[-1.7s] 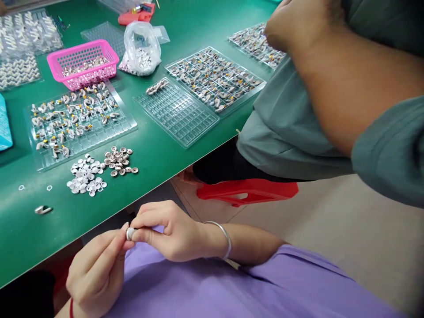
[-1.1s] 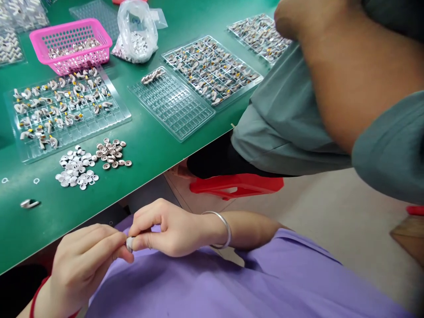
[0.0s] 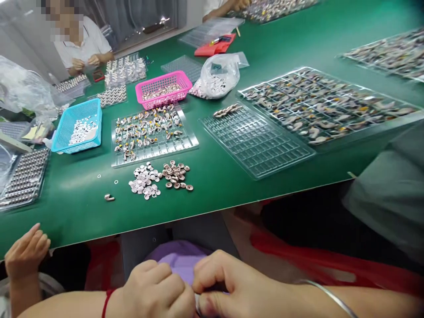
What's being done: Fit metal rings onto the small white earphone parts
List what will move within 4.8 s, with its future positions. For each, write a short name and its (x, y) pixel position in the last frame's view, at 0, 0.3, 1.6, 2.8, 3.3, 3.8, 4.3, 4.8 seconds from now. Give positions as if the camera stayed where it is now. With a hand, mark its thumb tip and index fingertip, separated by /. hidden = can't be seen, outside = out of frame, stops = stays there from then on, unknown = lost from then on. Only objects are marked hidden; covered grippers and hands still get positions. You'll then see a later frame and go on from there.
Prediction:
small white earphone: (197, 303) (183, 262) (184, 243) (186, 248) (183, 247) (185, 247) (186, 246) (185, 239)
left hand: (204, 305)/(181, 306) (182, 260)/(176, 274) (182, 248)/(182, 251) (178, 251)/(184, 243) (176, 251)/(176, 239) (176, 252)/(184, 245) (176, 254)/(183, 243) (180, 248)/(186, 239)
right hand: (202, 313)/outside (179, 271)/(187, 283) (197, 247)/(191, 254) (198, 254)/(187, 239) (199, 256)/(187, 240) (193, 252)/(187, 241) (197, 252)/(190, 240) (201, 242)/(197, 251)

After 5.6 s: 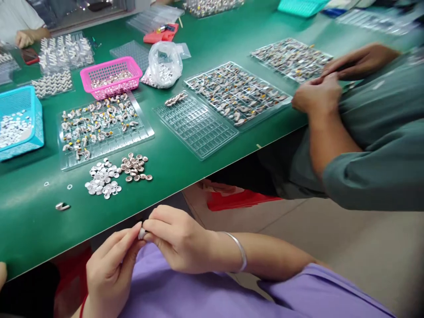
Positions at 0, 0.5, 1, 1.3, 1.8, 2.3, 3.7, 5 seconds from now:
small white earphone: (142, 233) (140, 232) (141, 236) (144, 246) (152, 264) (152, 264) (152, 258) (169, 111)
left hand: (136, 243)/(143, 229) (130, 237)/(138, 229) (131, 243)/(139, 237) (137, 248)/(143, 250) (149, 259)/(157, 267) (150, 257)/(155, 268) (146, 261)/(156, 259) (118, 215)/(119, 203)
right hand: (147, 233)/(150, 245) (143, 233)/(147, 243) (143, 236)/(146, 246) (145, 249)/(146, 255) (151, 269)/(151, 282) (153, 268)/(156, 280) (163, 260)/(156, 261) (165, 113)/(165, 117)

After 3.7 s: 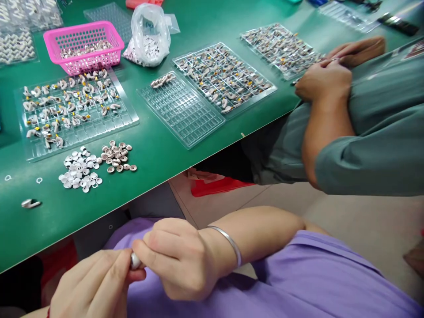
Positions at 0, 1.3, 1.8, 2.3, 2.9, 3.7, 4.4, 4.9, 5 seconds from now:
small white earphone: (134, 261) (155, 94) (142, 85) (145, 89) stops
small white earphone: (30, 203) (30, 203) (30, 203) (30, 203) (32, 209) (94, 213) (110, 225) (111, 232) (111, 233)
left hand: (128, 266)/(140, 259) (97, 213)/(100, 198) unknown
right hand: (147, 262)/(139, 262) (151, 96)/(151, 101) (136, 83)/(140, 82) (140, 78)/(145, 74) (82, 193)/(80, 195) (98, 213)/(88, 213) (120, 227)/(105, 225) (124, 231)/(110, 232) (125, 232)/(110, 233)

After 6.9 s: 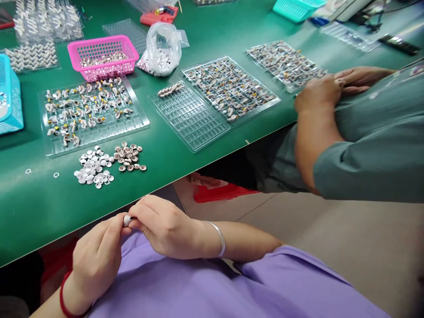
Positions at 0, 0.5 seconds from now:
small white earphone: (127, 220) (133, 228)
left hand: (119, 226)/(131, 217) (128, 229)/(137, 231)
right hand: (133, 221)/(132, 228) (140, 225)/(139, 235)

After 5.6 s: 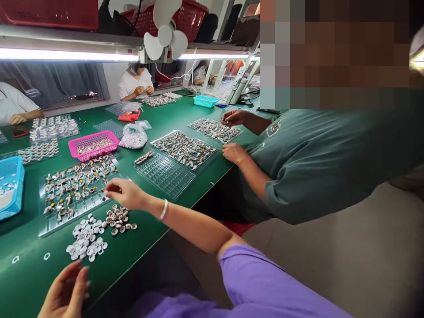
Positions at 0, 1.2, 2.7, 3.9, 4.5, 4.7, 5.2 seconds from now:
white earphone with open housing: (106, 192) (133, 256) (135, 267) (139, 288) (137, 293) (136, 293) (138, 297)
left hand: (92, 265)/(85, 258) (125, 268)/(128, 264) (128, 277)/(131, 284) (135, 294)/(135, 290) (125, 301)/(132, 298) (125, 302)/(132, 300) (130, 302)/(133, 300)
right hand: (105, 196)/(106, 194) (134, 259)/(131, 258) (132, 275)/(135, 270) (140, 290)/(139, 286) (135, 295)/(136, 292) (136, 295)/(137, 292) (136, 299)/(138, 296)

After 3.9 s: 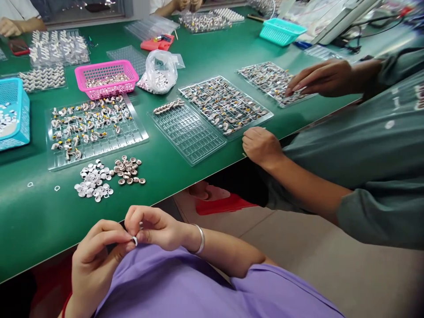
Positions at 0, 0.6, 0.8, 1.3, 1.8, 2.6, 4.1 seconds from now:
white earphone with open housing: (136, 238) (133, 241) (132, 240) (134, 244) (134, 248) (135, 239) (136, 245)
left hand: (131, 242)/(132, 240) (121, 243)/(128, 244) (121, 243)/(128, 246) (126, 246)/(129, 247) (123, 248)/(129, 255) (129, 247)/(134, 245) (136, 236)/(135, 251)
right hand: (136, 244)/(136, 235) (131, 244)/(133, 240) (131, 244)/(133, 240) (132, 248)/(134, 243) (134, 250)/(136, 246) (135, 242)/(135, 236) (136, 247)/(140, 239)

